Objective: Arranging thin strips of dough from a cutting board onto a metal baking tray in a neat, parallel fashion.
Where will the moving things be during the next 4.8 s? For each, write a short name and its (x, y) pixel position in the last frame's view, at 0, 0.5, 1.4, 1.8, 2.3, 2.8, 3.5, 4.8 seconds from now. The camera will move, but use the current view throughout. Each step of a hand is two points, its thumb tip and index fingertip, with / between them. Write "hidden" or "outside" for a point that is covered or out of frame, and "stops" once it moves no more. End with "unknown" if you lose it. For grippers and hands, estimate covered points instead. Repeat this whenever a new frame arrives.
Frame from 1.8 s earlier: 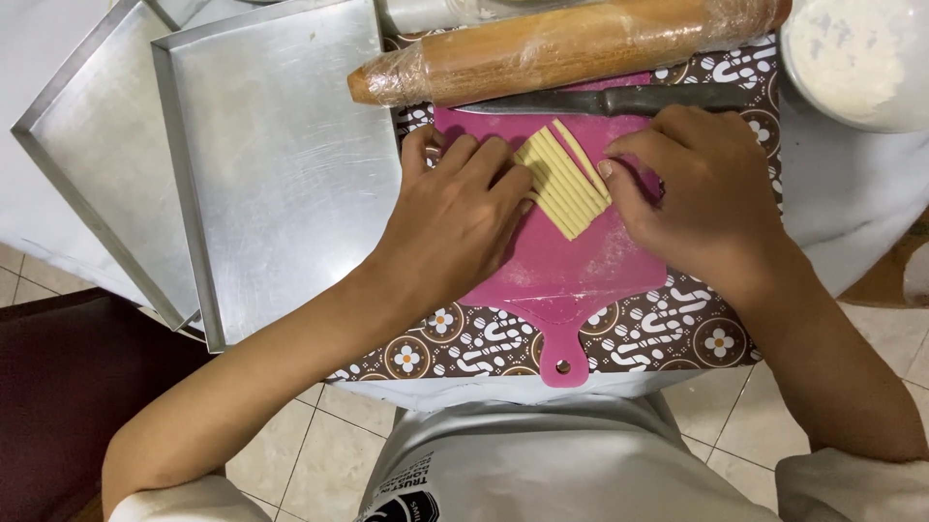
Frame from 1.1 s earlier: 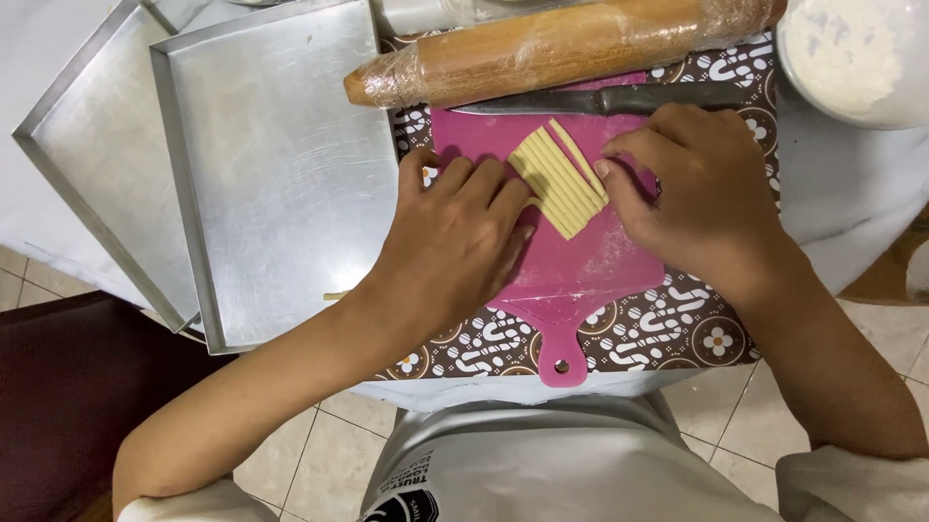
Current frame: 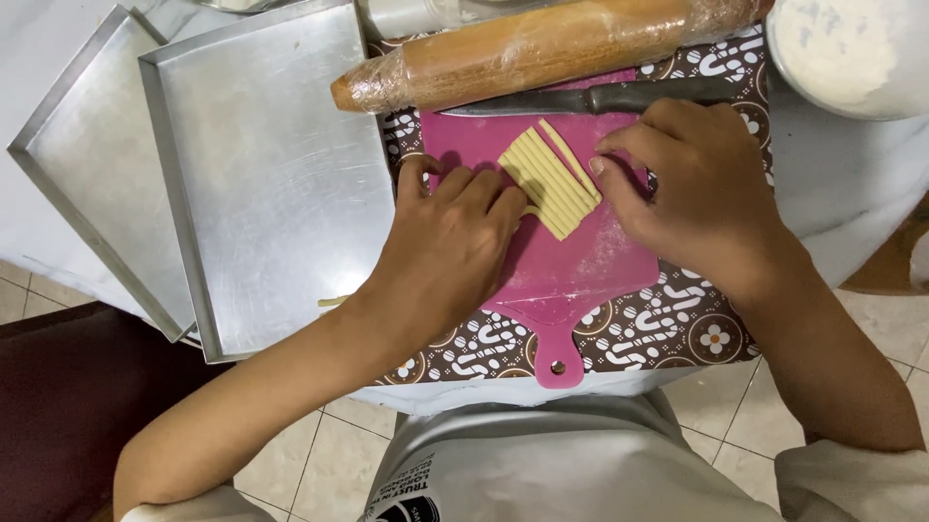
thin yellow dough strip: (530, 210) (529, 213) (532, 223) (523, 236) (507, 237) (437, 270) (344, 291) hidden
left hand: (500, 222)/(516, 198) (526, 212)/(502, 203) (490, 253)/(527, 218) (516, 257)/(498, 249) (444, 272)/(454, 252) (387, 280)/(384, 280) (301, 302)/(305, 289) (501, 202)/(489, 143)
right hand: (600, 156)/(605, 149) (599, 157)/(605, 154) (602, 155)/(604, 154) (582, 186)/(580, 171) (541, 249)/(545, 230) (495, 275)/(496, 260) (401, 282)/(413, 279) (601, 146)/(596, 138)

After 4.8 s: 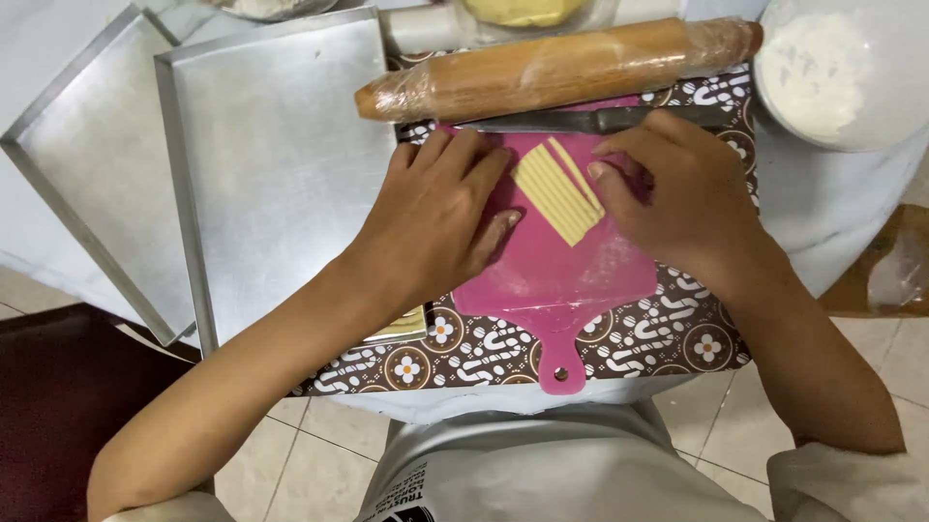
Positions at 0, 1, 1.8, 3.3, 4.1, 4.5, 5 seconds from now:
thin yellow dough strip: (543, 209) (543, 209) (548, 214) (549, 222) (536, 232) (530, 232) (524, 252)
left hand: (516, 214)/(507, 158) (517, 230)/(509, 176) (509, 194)/(512, 182) (478, 227)/(498, 227) (468, 263)/(497, 232) (474, 258)/(495, 237) (452, 269)/(495, 236)
right hand: (608, 166)/(603, 159) (599, 177)/(601, 160) (596, 170)/(598, 155) (568, 205)/(566, 201) (554, 233)/(546, 226) (557, 236)/(550, 230) (546, 254)/(550, 247)

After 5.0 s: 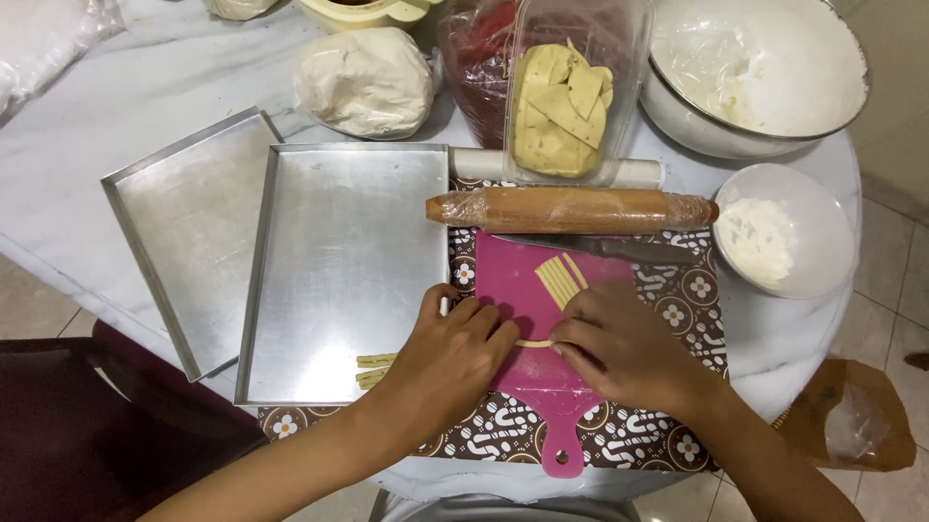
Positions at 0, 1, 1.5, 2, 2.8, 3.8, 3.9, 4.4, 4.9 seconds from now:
thin yellow dough strip: (534, 344) (400, 341) (393, 354) (398, 351) hidden hidden hidden hidden hidden
thin yellow dough strip: (552, 289) (552, 289) (552, 289) (552, 289) (552, 289) (563, 304) stops
left hand: (472, 350)/(515, 325) (363, 346)/(370, 340) (354, 358)/(366, 353) (358, 359)/(370, 345) (530, 310)/(534, 264) (533, 303)/(533, 280) (532, 298)/(534, 277) (530, 286)/(532, 281) (530, 289)/(532, 281)
right hand: (553, 347)/(557, 341) (432, 341)/(437, 336) (431, 357)/(438, 354) (434, 358)/(447, 357) (597, 285)/(598, 273) stops

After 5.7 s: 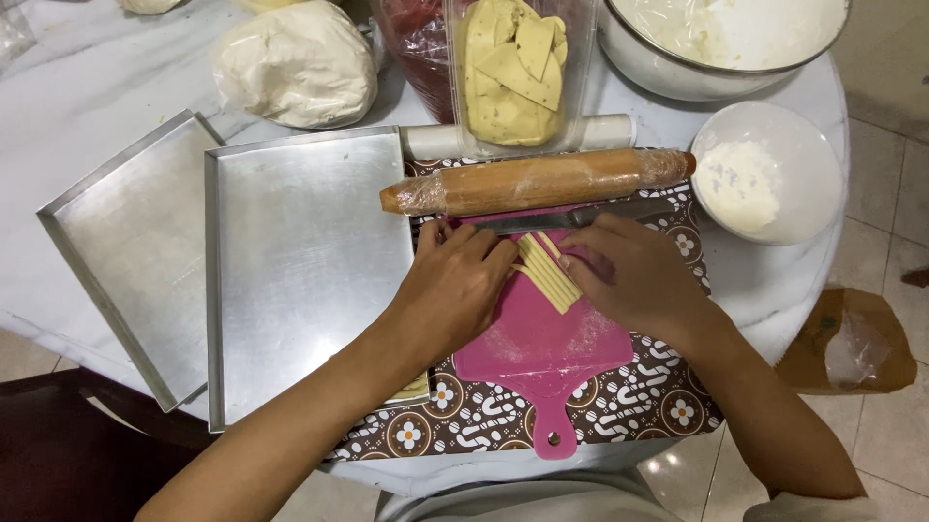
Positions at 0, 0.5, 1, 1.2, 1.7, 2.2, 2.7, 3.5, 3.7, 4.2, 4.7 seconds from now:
thin yellow dough strip: (536, 283) (539, 285) (538, 287) (532, 294) (527, 314) (523, 325) (461, 334) (373, 342) stops
left hand: (505, 268)/(507, 264) (504, 266)/(509, 267) (497, 300)/(498, 303) (491, 314)/(492, 314) (464, 343)/(479, 348) (448, 357)/(471, 361) (377, 356)/(413, 345) (336, 346)/(336, 348) (334, 349)/(342, 347) (331, 360)/(341, 350) (316, 366)/(356, 333)
right hand: (570, 257)/(566, 246) (569, 258)/(568, 245) (563, 265)/(562, 249) (563, 271)/(557, 254) (549, 313)/(545, 300) (549, 325)/(539, 313) (497, 336)/(496, 332) (407, 339)/(408, 339) (408, 339)/(409, 337) (405, 343)/(404, 337) (419, 345)/(414, 338)

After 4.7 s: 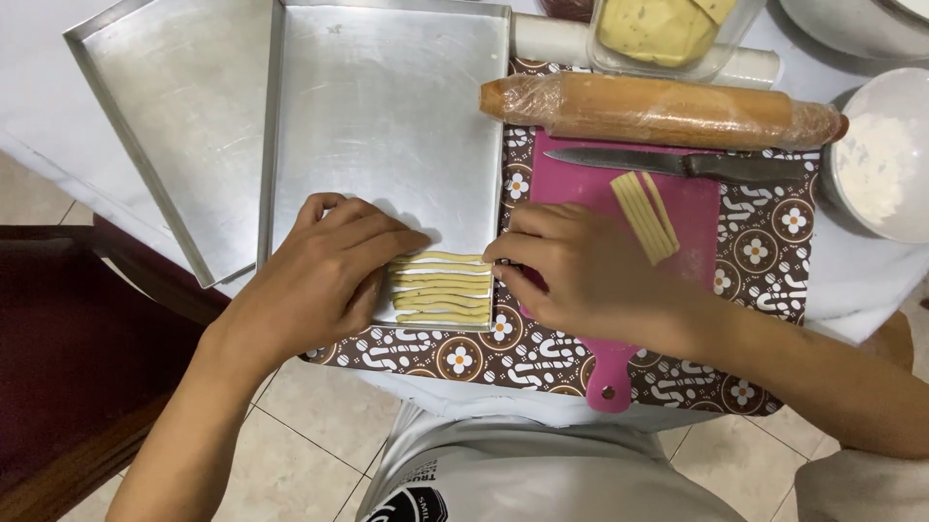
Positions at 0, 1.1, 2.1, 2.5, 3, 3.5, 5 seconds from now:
thin yellow dough strip: (631, 222) (631, 222) (631, 222) (634, 214) (642, 220) (655, 215) (471, 231)
left hand: (378, 269)/(429, 242) (607, 221)/(614, 171) (585, 217)/(577, 184) (584, 217)/(577, 182) (582, 219)/(578, 182) (582, 220)/(581, 179) (427, 251)/(444, 233)
right hand: (494, 268)/(488, 259) (682, 201)/(668, 168) (655, 187)/(629, 183) (654, 188)/(620, 186) (641, 183)/(630, 184) (650, 188)/(652, 194) (513, 228)/(509, 232)

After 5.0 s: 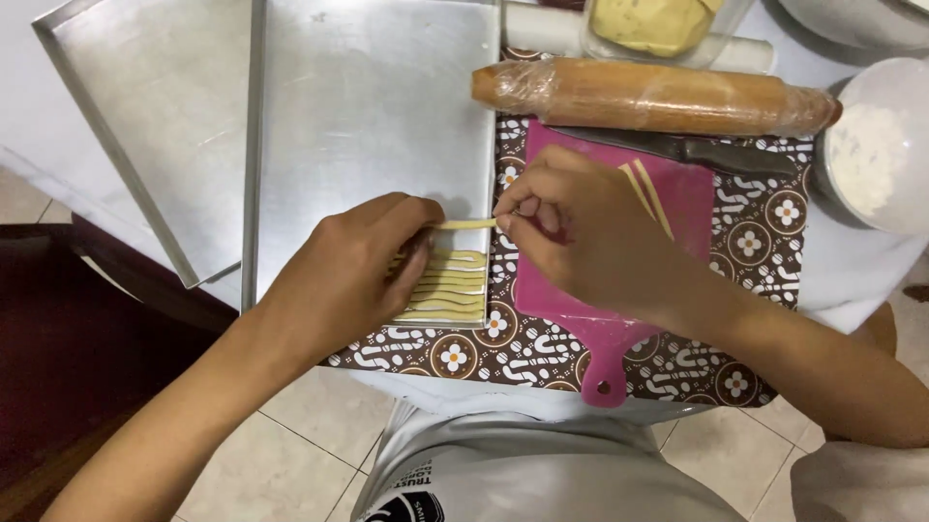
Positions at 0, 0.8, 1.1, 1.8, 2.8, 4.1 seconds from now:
thin yellow dough strip: (464, 223) (442, 245) (436, 244) (452, 242) hidden hidden
left hand: (419, 245)/(437, 226) (400, 246)/(426, 235) (386, 258)/(418, 228) (415, 243)/(441, 217) (532, 259)/(542, 239) (535, 262)/(544, 250)
right hand: (507, 221)/(503, 225) (479, 247)/(484, 242) (479, 246)/(475, 238) (629, 188)/(596, 168) (626, 183)/(625, 179) (636, 201)/(633, 180)

